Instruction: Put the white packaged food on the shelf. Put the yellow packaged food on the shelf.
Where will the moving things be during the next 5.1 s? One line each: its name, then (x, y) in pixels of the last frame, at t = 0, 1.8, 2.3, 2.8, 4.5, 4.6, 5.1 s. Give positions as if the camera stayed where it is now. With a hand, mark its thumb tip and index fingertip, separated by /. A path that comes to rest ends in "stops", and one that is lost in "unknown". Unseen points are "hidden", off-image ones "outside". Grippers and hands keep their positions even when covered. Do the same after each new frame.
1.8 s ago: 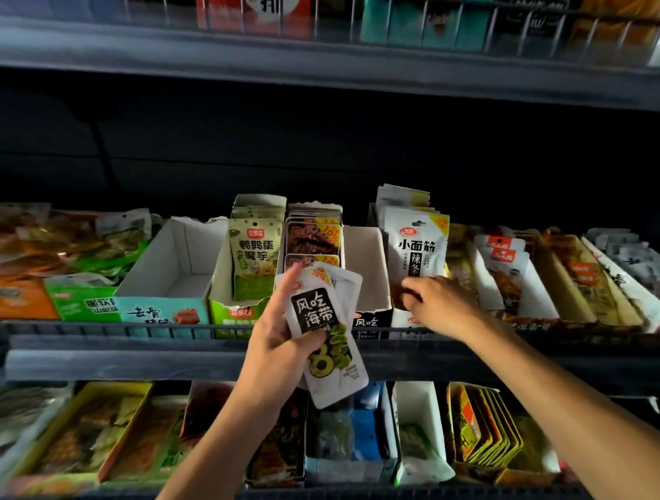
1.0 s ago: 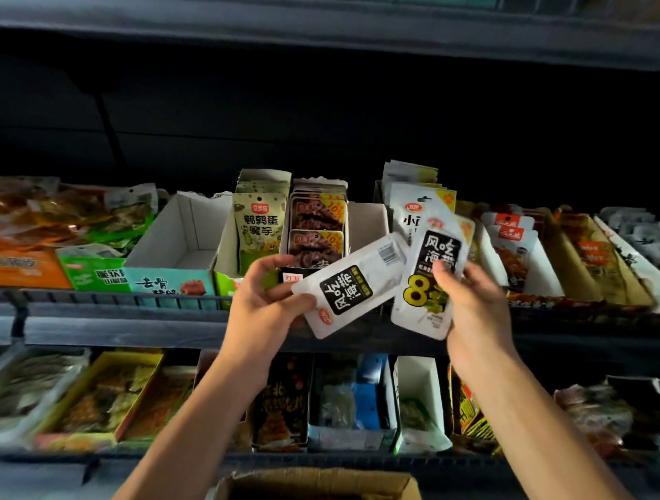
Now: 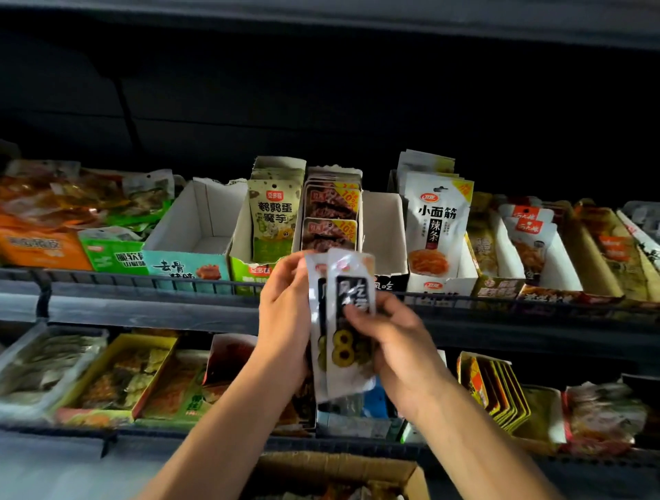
white seaweed snack packet: (350, 322) (380, 224) stops
left hand: (318, 259)/(336, 263) (343, 296)/(360, 247) (316, 426)/(334, 375) outside outside outside outside
right hand: (353, 314)/(355, 293) (383, 230)/(397, 193) unknown

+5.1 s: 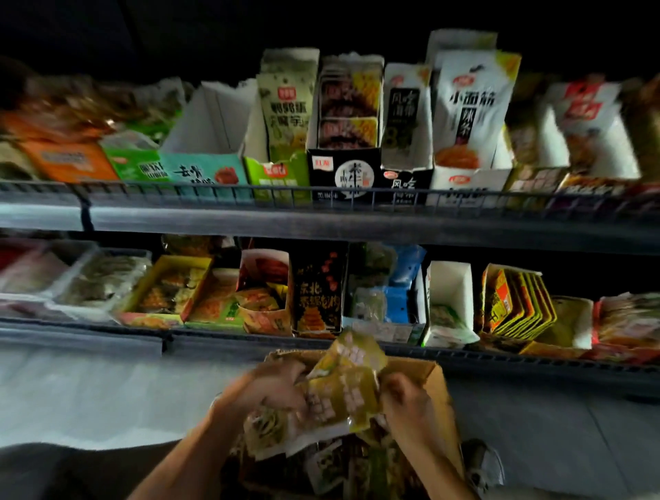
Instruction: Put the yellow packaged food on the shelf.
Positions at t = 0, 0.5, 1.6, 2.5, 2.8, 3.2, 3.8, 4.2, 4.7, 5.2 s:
small bunch of yellow snack packets: (353, 357) (387, 285) (387, 219) (359, 351) (400, 284) (403, 302) (405, 313) (505, 254) outside (550, 100)
larger bunch of yellow snack packets: (318, 408) (327, 353) (355, 279) (321, 298) (349, 313) (334, 301) (339, 264) (362, 246) (377, 167) (385, 160)
pair of white spicy gluten packets: (325, 435) (347, 395) (411, 292) (338, 253) (368, 231) (346, 226) (378, 212) (409, 200) (426, 161) (438, 156)
left hand: (313, 416)/(313, 383) (333, 375)/(337, 341) (377, 326)/(358, 280) (351, 292)/(330, 282) (377, 309)/(361, 287) (364, 285)/(346, 271) (364, 270)/(358, 254) (403, 266)/(389, 249) (412, 182)/(403, 170) (419, 176)/(413, 162)
right hand: (380, 381)/(376, 382) (405, 316)/(398, 299) (384, 309)/(399, 297) (358, 324)/(378, 291) (384, 303)/(404, 289) (395, 311)/(398, 294) (383, 313)/(389, 299) (454, 261)/(456, 248) (620, 93)/(637, 86) (532, 118)/(559, 96)

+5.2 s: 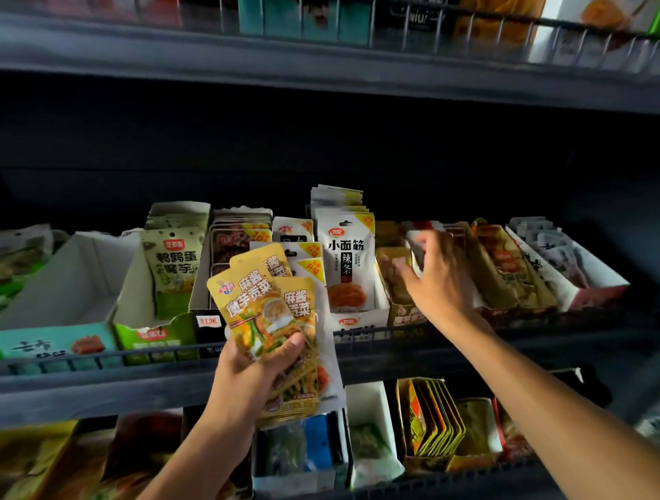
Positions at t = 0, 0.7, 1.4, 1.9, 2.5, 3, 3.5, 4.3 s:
small bunch of yellow snack packets: (397, 273) (399, 257) (374, 281) stops
larger bunch of yellow snack packets: (268, 328) (265, 331) (251, 337) (290, 341) (296, 336) (296, 335) (285, 328) (318, 340)
pair of white spicy gluten packets: (318, 320) (316, 323) (310, 333) (249, 311) (240, 313) (254, 390) (249, 385) (270, 346)
left hand: (302, 343)/(297, 325) (299, 348)/(295, 326) (293, 352)/(283, 332) (292, 374)/(276, 321) (270, 339)/(283, 328) (257, 337)/(271, 334) (271, 348)/(274, 339) (277, 355)/(293, 359)
right hand: (396, 264)/(412, 248) (401, 296)/(387, 283) (359, 291)/(356, 293) (293, 334)/(290, 324) (312, 326)/(304, 310) (330, 314)/(324, 302) (296, 345)/(301, 315) (318, 339)/(315, 309)

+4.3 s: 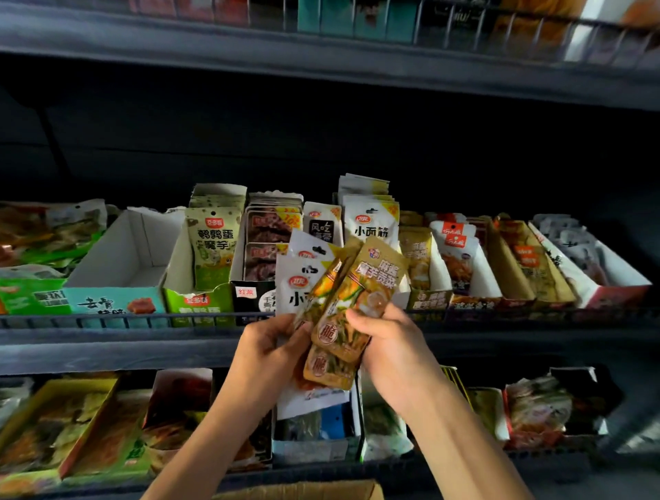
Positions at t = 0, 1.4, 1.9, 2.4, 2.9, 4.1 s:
larger bunch of yellow snack packets: (351, 309) (422, 257) (418, 267) stops
pair of white spicy gluten packets: (305, 314) (309, 318) (334, 308) (426, 201) (379, 256) (370, 256)
left hand: (311, 322)/(325, 328) (309, 325)/(323, 316) (323, 311)/(313, 287) (347, 310)/(351, 279) (344, 324)/(361, 285) (331, 312)/(358, 268)
right hand: (349, 310)/(347, 285) (419, 281)/(405, 273) (328, 312)/(328, 299) (398, 229)/(411, 212) (388, 245)/(407, 211) (365, 191)/(363, 191)

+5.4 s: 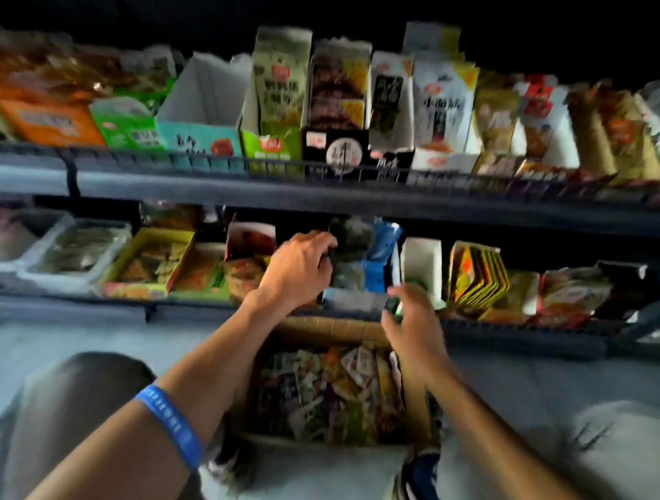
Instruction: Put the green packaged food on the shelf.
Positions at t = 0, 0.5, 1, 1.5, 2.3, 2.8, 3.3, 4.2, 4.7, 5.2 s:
green quail egg snack packet: hidden (307, 364) (307, 364) (329, 332) (375, 263) (387, 173) (305, 67) (278, 94) (257, 35) (257, 35)
green quail egg snack packet: hidden hidden hidden hidden (281, 360) (303, 228) (247, 143) (204, 131) (213, 152) (277, 114)
dark brown vegetarian steak packet: hidden hidden hidden hidden (303, 320) (292, 177) (216, 98) (166, 97) (207, 102) (284, 35)
teal and white snack packet: hidden hidden hidden (308, 364) (324, 280) (277, 118) (180, 25) (106, 38) (175, 47) (235, 42)
left hand: (323, 276)/(330, 256) (296, 407)/(294, 405) unknown
right hand: (383, 325)/(383, 308) (371, 396)/(378, 382) (358, 425)/(355, 419) (359, 414)/(354, 411) (372, 273)/(374, 263) (385, 173)/(384, 147) (296, 68)/(320, 64) (295, 71)/(301, 50) (217, 127)/(205, 63) (297, 49)/(290, 43)

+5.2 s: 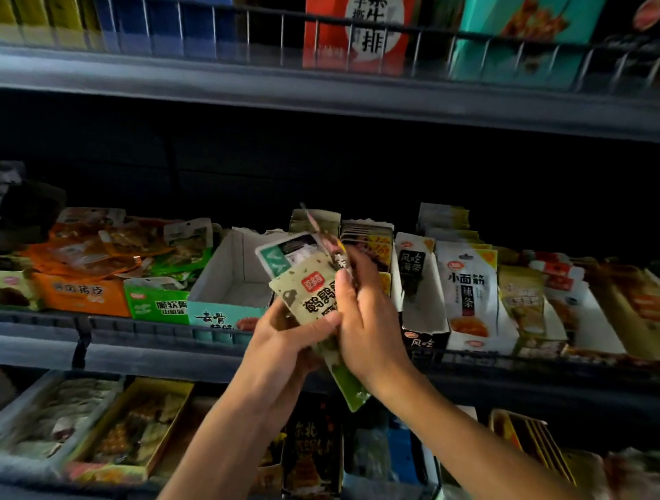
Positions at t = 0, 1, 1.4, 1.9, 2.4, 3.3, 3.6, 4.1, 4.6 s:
green quail egg snack packet: (322, 322) (308, 319) (295, 301) (309, 305) (275, 277) (314, 272) (313, 274) (307, 277) (307, 277)
dark brown vegetarian steak packet: (332, 250) (361, 249) (361, 249) (361, 249) (361, 249) hidden hidden hidden hidden
teal and white snack packet: (287, 258) (249, 271) (244, 260) (260, 253) (222, 264) (243, 285) (246, 275) (263, 225) (256, 256)
left hand: (339, 322)/(331, 294) (300, 300)/(280, 284) (261, 276)/(296, 270) (275, 280)/(272, 282) (274, 279)/(276, 264) (243, 304)/(243, 286) (242, 306)/(246, 289) (213, 324)/(197, 269) (207, 344)/(195, 286)
right hand: (347, 266)/(336, 252) (321, 283)/(324, 270) (281, 302)/(300, 266) (299, 282)/(293, 284) (280, 265)/(288, 250) (322, 261)/(337, 236) (314, 239)/(325, 234) (268, 209)/(280, 199) (259, 233)/(258, 233)

